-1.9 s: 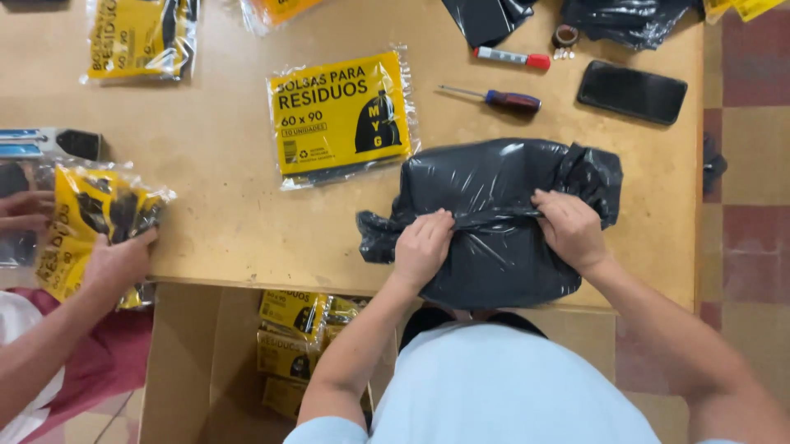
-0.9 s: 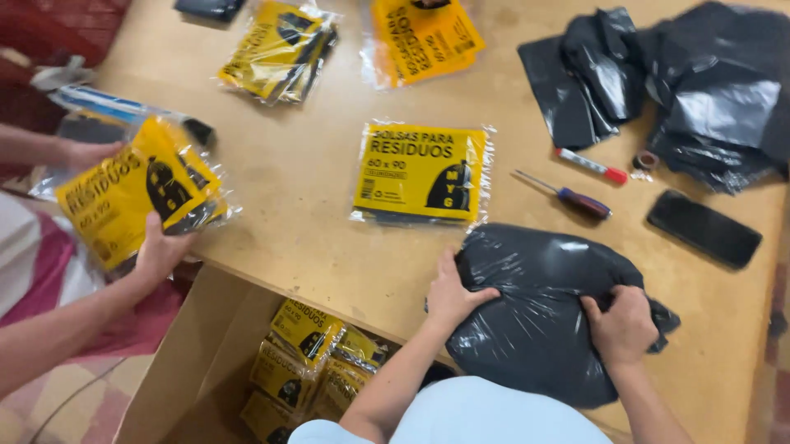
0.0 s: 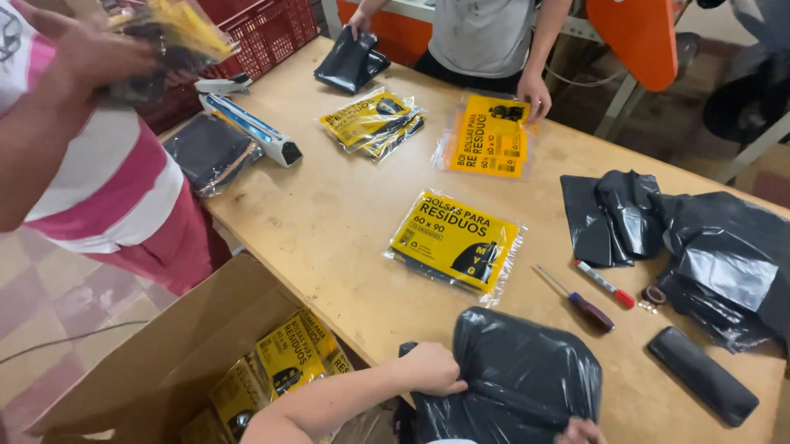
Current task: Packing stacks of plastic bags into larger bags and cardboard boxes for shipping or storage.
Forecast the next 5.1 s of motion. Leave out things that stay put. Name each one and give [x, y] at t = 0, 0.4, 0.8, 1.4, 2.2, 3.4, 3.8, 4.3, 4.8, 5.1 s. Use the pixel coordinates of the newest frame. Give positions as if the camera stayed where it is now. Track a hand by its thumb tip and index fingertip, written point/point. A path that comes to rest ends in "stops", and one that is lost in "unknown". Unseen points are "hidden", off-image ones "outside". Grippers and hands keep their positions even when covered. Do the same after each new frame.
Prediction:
black plastic bag bundle: [516, 380] [497, 394] [512, 389] [508, 370] [502, 361] [503, 370] [500, 375] [506, 379] [508, 377] [508, 362]
left hand: [469, 385]/[442, 381] [484, 436]/[462, 433] outside [520, 426]/[492, 417] [509, 349]/[508, 340] [488, 355]/[498, 360] [502, 387]/[492, 364] [490, 362]/[496, 351] [490, 370]/[474, 362] [505, 355]/[497, 372]

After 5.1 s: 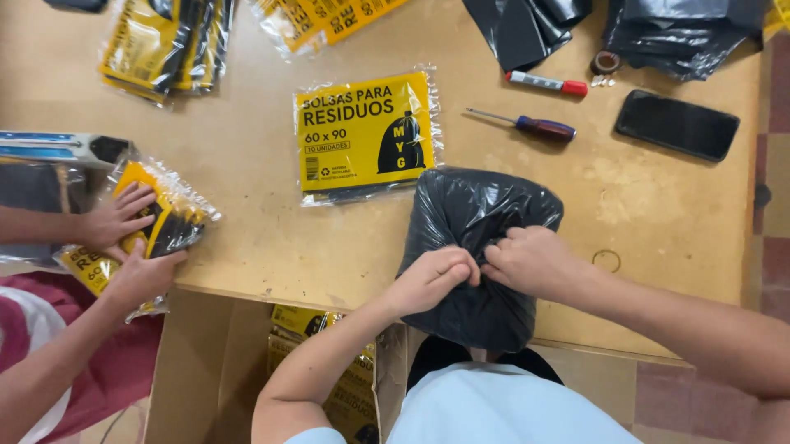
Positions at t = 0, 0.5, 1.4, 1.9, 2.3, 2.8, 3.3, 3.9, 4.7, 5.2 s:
black plastic bag bundle: [479, 257] [471, 252] [476, 249] [474, 252] [473, 259] [478, 253] [472, 255] [480, 248] [472, 220] [471, 210]
marker with red cap: [547, 83] [547, 83] [547, 83] [547, 83] [547, 83] [547, 83] [547, 83] [547, 83] [540, 79] [598, 294]
left hand: [470, 265]/[471, 283] [463, 286]/[426, 293] [431, 279]/[412, 282] [490, 244]/[480, 232] [461, 270]/[481, 258] [458, 273]/[457, 266] [459, 253]/[459, 252] [427, 223]/[421, 222] [484, 236]/[459, 199] [542, 329]/[518, 296]
right hand: [481, 267]/[504, 261] [490, 272]/[531, 270] [503, 246]/[518, 265] [476, 258]/[467, 262] [469, 266]/[470, 265] [462, 275]/[467, 273] [463, 269]/[470, 275] [518, 290]/[533, 292] [563, 82]/[556, 70] [590, 293]/[581, 281]

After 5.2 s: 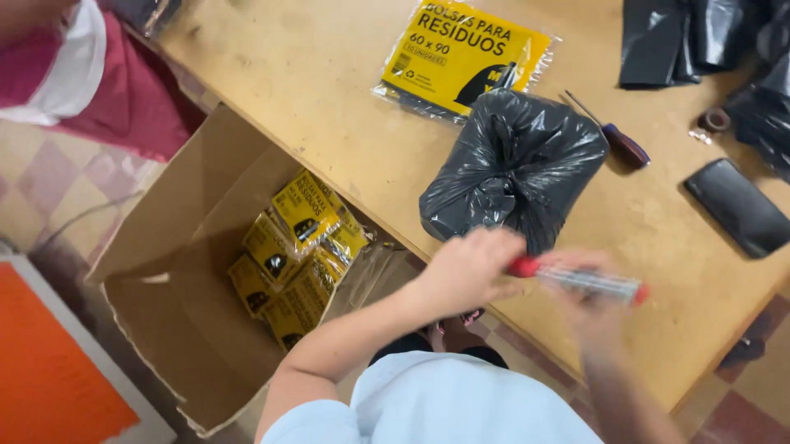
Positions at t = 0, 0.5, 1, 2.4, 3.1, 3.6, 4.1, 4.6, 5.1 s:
black plastic bag bundle: [512, 173] [512, 173] [511, 177] [508, 177] [508, 177] [513, 180] [499, 184] [487, 217] [601, 403]
marker with red cap: [578, 279] [560, 425] [451, 293] [532, 312] [583, 254] [647, 139] [631, 125] [653, 128] [653, 128]
left hand: [514, 281]/[510, 245] [423, 380]/[410, 375] [516, 231]/[512, 217] [479, 292]/[482, 276] [530, 262]/[523, 250] [504, 194]/[516, 175] [488, 189]/[494, 167] [476, 225]/[478, 216] [624, 426]/[623, 407]
right hand: [573, 271]/[572, 259] [525, 403]/[514, 384] [448, 281]/[452, 266] [510, 294]/[518, 291] [558, 245]/[550, 244] [625, 138]/[634, 160] [620, 126]/[635, 133] [601, 373]/[600, 372] outside

